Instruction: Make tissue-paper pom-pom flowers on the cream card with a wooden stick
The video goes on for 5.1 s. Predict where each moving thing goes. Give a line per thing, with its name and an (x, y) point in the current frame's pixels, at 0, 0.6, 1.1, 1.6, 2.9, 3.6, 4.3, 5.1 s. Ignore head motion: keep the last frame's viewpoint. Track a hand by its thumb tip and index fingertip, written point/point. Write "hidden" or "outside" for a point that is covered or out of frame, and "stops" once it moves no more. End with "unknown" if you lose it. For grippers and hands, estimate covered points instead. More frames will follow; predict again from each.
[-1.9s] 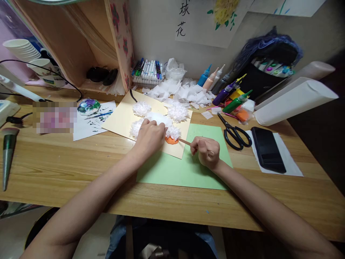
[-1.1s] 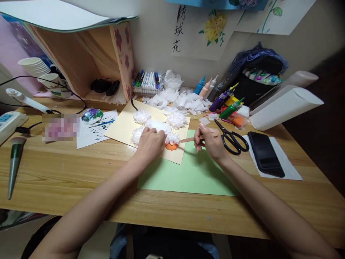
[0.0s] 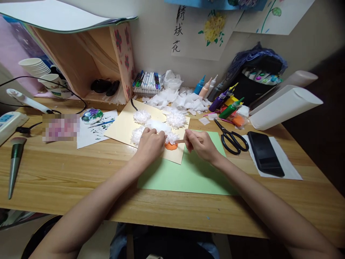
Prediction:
wooden stick: (187, 141) (192, 152) (185, 144) (190, 148) (197, 140) (206, 145) (204, 147) (192, 158)
small white tissue square: hidden hidden hidden hidden hidden hidden (160, 126) (170, 146)
left hand: (165, 135)/(161, 140) (165, 135)/(161, 140) (165, 136)/(162, 141) (175, 142)/(175, 142) (156, 127)/(157, 127) (159, 128)/(159, 128) (157, 123)/(157, 124) (168, 142)/(169, 145)
right hand: (186, 130)/(189, 148) (195, 148)/(195, 162) (182, 135)/(188, 150) (191, 140)/(190, 154) (205, 126)/(195, 146) (224, 131)/(212, 151) (219, 134)/(207, 153) (200, 155)/(193, 169)

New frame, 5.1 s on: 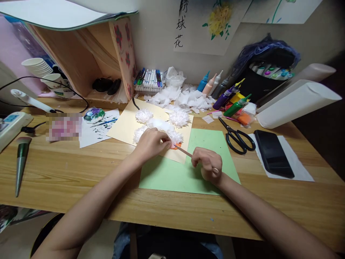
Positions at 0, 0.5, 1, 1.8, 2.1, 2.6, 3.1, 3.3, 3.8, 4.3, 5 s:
wooden stick: (195, 158) (191, 158) (186, 151) (190, 145) (190, 152) (186, 147) (194, 148) (202, 148) (202, 148) (201, 149) (192, 155)
small white tissue square: hidden hidden hidden hidden hidden hidden hidden hidden hidden (164, 126) (168, 144)
left hand: (170, 142)/(171, 144) (171, 142)/(171, 144) (169, 139)/(168, 140) (165, 142)/(164, 144) (165, 142)/(165, 144) (165, 141)/(164, 144) (165, 142)/(164, 144) (160, 131)/(161, 130) (162, 125)/(162, 128) (162, 122)/(161, 126) (164, 142)/(164, 145)
right hand: (204, 156)/(197, 170) (196, 158)/(192, 169) (187, 151)/(187, 162) (197, 137)/(189, 151) (194, 148)/(188, 160) (188, 140)/(185, 153) (204, 139)/(195, 155) (217, 140)/(200, 155) (214, 139)/(199, 154) (211, 139)/(197, 154) (200, 152)/(190, 164)

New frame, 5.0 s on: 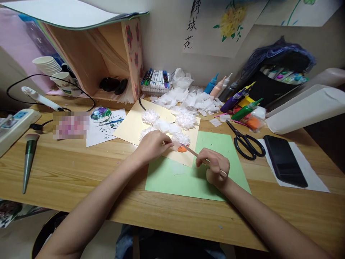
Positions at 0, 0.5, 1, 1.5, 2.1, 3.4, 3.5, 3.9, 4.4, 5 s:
wooden stick: (202, 158) (188, 156) (188, 157) (185, 148) (188, 150) (208, 153) (208, 153) (194, 158) (189, 156) (191, 139)
small white tissue square: (178, 169) (178, 169) (178, 169) (178, 169) (178, 169) (180, 169) (180, 169) (176, 148) (174, 146) hidden
left hand: (171, 144)/(170, 147) (170, 142)/(168, 145) (170, 141)/(168, 145) (172, 141)/(168, 145) (172, 140)/(170, 145) (175, 163)/(174, 166) (175, 161)/(174, 163) (173, 144)/(169, 145) (172, 141)/(169, 143) (164, 141)/(164, 144)
right hand: (210, 156)/(198, 168) (190, 158)/(186, 165) (190, 157)/(186, 165) (189, 139)/(186, 155) (193, 145)/(187, 159) (220, 148)/(205, 161) (220, 148)/(205, 163) (199, 156)/(193, 167) (190, 156)/(187, 165) (192, 123)/(188, 142)

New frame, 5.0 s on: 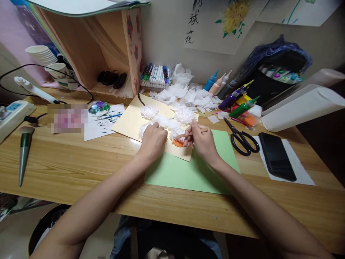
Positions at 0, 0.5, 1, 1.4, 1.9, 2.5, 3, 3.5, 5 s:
wooden stick: (190, 134) (193, 149) (186, 145) (186, 146) (182, 154) (182, 141) (186, 145) (186, 144) (208, 142)
left hand: (163, 136)/(163, 140) (162, 135)/(163, 140) (163, 136)/(163, 140) (163, 136)/(163, 140) (163, 136)/(163, 139) (164, 136)/(163, 140) (164, 136)/(163, 140) (164, 137)/(163, 139) (163, 115)/(162, 116)
right hand: (192, 118)/(187, 137) (197, 145)/(192, 157) (187, 137)/(187, 152) (190, 138)/(187, 152) (180, 152)/(182, 163) (184, 135)/(184, 152) (187, 137)/(188, 154) (187, 138)/(188, 154) (221, 130)/(206, 146)

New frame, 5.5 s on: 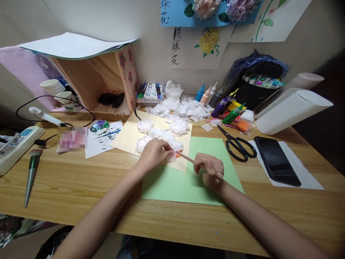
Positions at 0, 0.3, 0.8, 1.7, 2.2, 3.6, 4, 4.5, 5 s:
wooden stick: (198, 164) (189, 163) (185, 161) (192, 156) (185, 163) (202, 154) (202, 155) (205, 153) (207, 166)
small white tissue square: hidden hidden hidden hidden hidden (155, 135) (165, 143) (180, 155) (183, 155)
left hand: (171, 151)/(171, 153) (171, 149)/(171, 150) (166, 141)/(166, 144) (163, 143)/(166, 144) (163, 143)/(166, 144) (159, 137)/(154, 126) (164, 135)/(165, 137) (177, 152)/(175, 155) (180, 151)/(178, 152)
right hand: (206, 158)/(196, 173) (192, 160)/(188, 172) (187, 159)/(184, 170) (196, 147)/(191, 162) (184, 161)/(184, 172) (210, 144)/(200, 159) (211, 145)/(199, 160) (217, 144)/(203, 159) (216, 161)/(208, 176)

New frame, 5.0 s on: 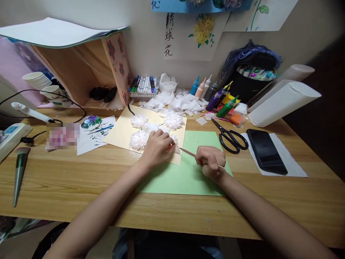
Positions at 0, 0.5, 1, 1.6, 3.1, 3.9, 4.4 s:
wooden stick: (199, 158) (194, 155) (191, 150) (198, 147) (204, 140) (200, 143) (183, 154)
small white tissue square: hidden hidden hidden hidden hidden (161, 134) (163, 149)
left hand: (174, 145)/(172, 147) (175, 143)/(172, 147) (158, 132)/(161, 130) (157, 134)/(161, 129) (161, 132)/(164, 128) (162, 137)/(161, 141) (159, 147)/(159, 150)
right hand: (208, 153)/(200, 168) (198, 152)/(194, 164) (196, 142)/(190, 157) (205, 135)/(196, 153) (216, 125)/(204, 143) (212, 129)/(199, 148) (185, 148)/(181, 161)

